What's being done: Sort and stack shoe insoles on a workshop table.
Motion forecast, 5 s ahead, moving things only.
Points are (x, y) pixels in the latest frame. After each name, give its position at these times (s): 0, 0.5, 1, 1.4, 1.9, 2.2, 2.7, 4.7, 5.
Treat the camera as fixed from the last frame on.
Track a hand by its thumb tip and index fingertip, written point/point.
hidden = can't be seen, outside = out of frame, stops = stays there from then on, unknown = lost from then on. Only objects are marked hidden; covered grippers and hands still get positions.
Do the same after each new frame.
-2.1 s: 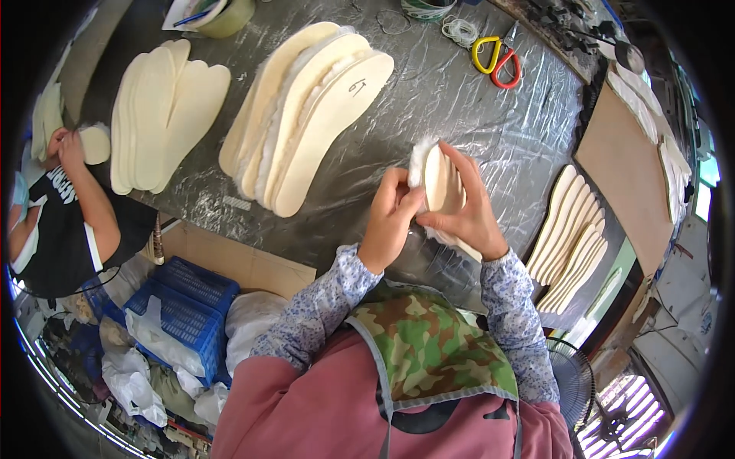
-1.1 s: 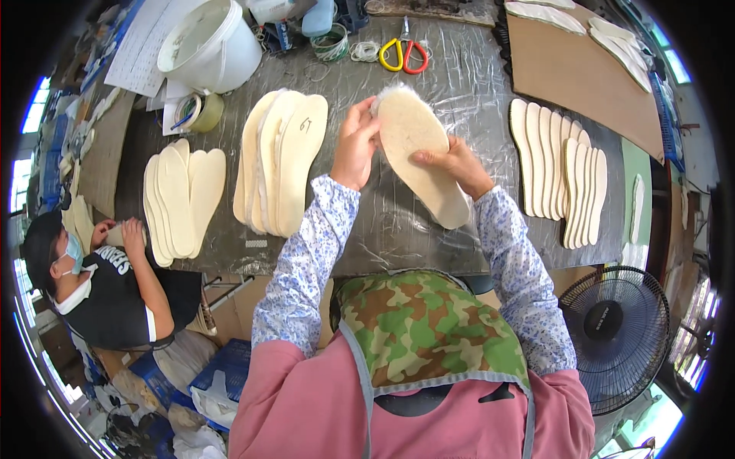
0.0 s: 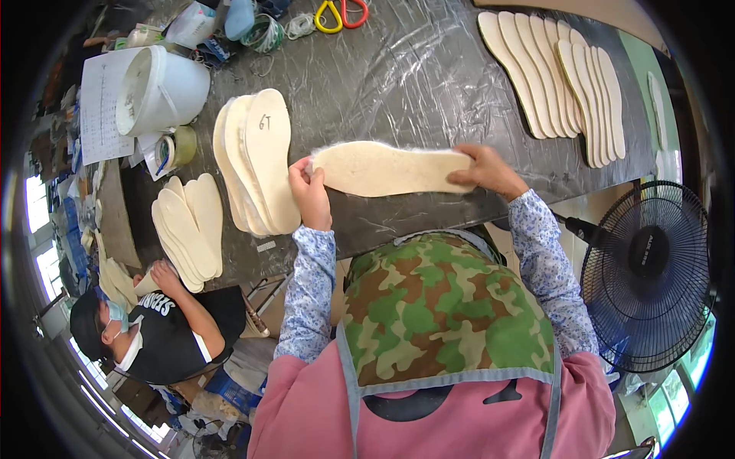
cream insole with white fleece lining: (393, 169) (401, 168) (404, 169) (388, 166) (268, 264) (220, 306) (216, 286) (234, 266) (230, 269)
left hand: (318, 167)/(305, 155) (382, 164)/(377, 134) (362, 170)/(349, 139) (369, 173)/(347, 141) (243, 271)/(227, 246) (210, 304)/(207, 284) (207, 292)/(209, 276) (224, 298)/(218, 279) (234, 300)/(231, 280)
right hand: (451, 181)/(451, 163) (408, 198)/(410, 153) (446, 183)/(461, 141) (409, 192)/(402, 137) (313, 286)/(286, 218) (229, 328)/(230, 271) (225, 295)/(224, 283) (228, 263)/(230, 247) (207, 273)/(208, 255)

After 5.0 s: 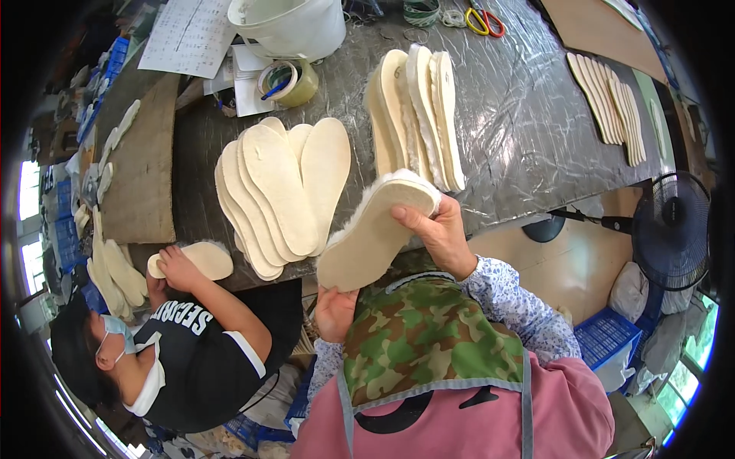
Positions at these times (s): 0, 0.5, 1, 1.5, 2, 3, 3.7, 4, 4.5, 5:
cream insole with white fleece lining: (373, 233) (375, 240) (376, 259) (348, 268) (356, 264) (457, 112) (443, 114) (451, 93) (452, 113) (452, 113)
left hand: (335, 290)/(330, 265) (343, 302)/(335, 283) (331, 307)/(321, 292) (305, 311)/(299, 291) (312, 260)/(303, 234) (459, 169)/(456, 130) (454, 176)/(448, 143) (462, 129)/(458, 95) (426, 112)/(429, 84) (512, 124)/(514, 106)
right hand: (397, 212)/(389, 192) (403, 197)/(394, 185) (443, 198)/(435, 183) (424, 206)/(416, 204) (425, 282)/(402, 242) (457, 119)/(465, 102) (443, 91)/(438, 69) (493, 110)/(487, 98) (601, 121)/(598, 114) (638, 127)/(640, 127)

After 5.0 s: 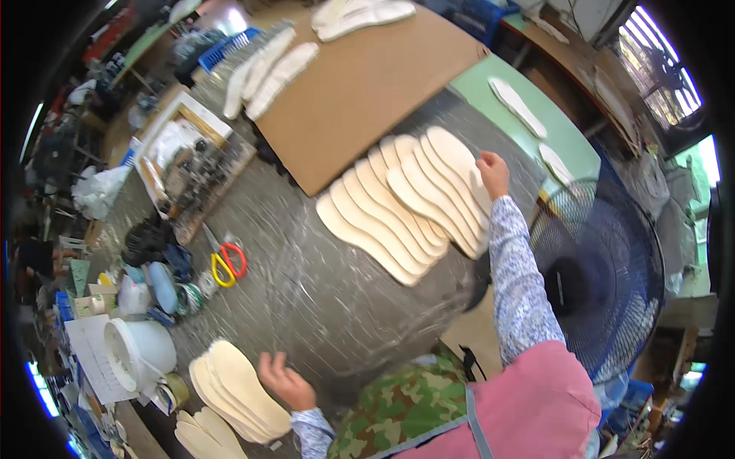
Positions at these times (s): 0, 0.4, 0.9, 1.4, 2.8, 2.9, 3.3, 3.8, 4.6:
white fleece insole layer: (556, 164) (556, 164) (565, 177) (559, 96) (322, 339) (321, 339) (321, 342) (331, 347) (354, 337)
left hand: (288, 372)/(281, 354) (376, 318)/(380, 308) (380, 324)/(381, 316) (379, 318)/(384, 312) (306, 382)/(306, 378) (309, 381)/(307, 378) (308, 385)/(299, 381) (299, 389)/(292, 384) (334, 397)/(324, 385)
right hand: (477, 159)/(481, 153) (493, 114)/(492, 113) (540, 154)/(544, 156) (559, 98)/(559, 100) (334, 396)/(313, 384) (334, 397)/(313, 384) (336, 332)/(331, 316) (361, 294)/(363, 281) (398, 298)/(400, 291)

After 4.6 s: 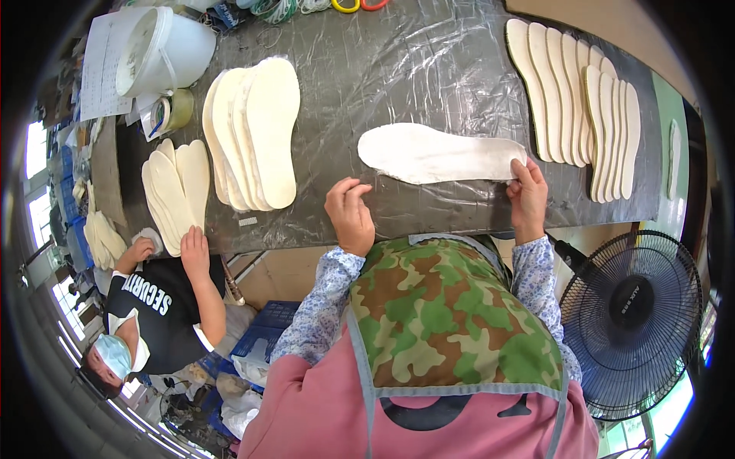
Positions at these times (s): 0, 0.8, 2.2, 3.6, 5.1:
plain cream felt insole: (632, 140) (632, 140) (632, 140) (641, 141) (406, 152)
left hand: (362, 202)/(366, 181) (379, 172)/(359, 152) (369, 170)/(353, 149) (359, 183)/(360, 156) (327, 150)/(325, 140)
right hand: (514, 161)/(517, 156) (504, 188)/(509, 184) (504, 147)/(504, 141) (650, 155)/(634, 140) (457, 164)/(429, 161)

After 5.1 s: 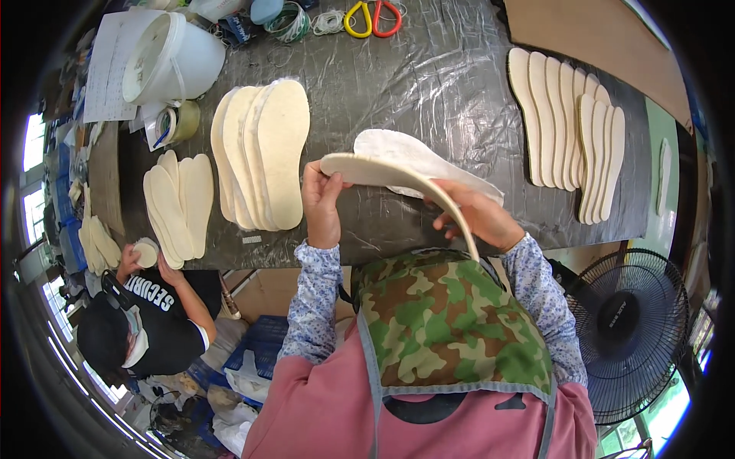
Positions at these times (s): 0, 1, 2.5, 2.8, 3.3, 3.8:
plain cream felt insole: (413, 181) (432, 175) (429, 229) (447, 219) (459, 177) (456, 168)
left hand: (338, 176)/(336, 165) (350, 155)/(349, 144) (337, 261)/(334, 254) (358, 252)/(352, 244) (355, 200)/(350, 189) (355, 194)/(351, 184)
right hand: (460, 194)/(433, 189) (482, 213)/(483, 200) (506, 240)/(508, 230) (526, 232)/(525, 223) (510, 198)/(510, 186) (509, 194)/(511, 186)

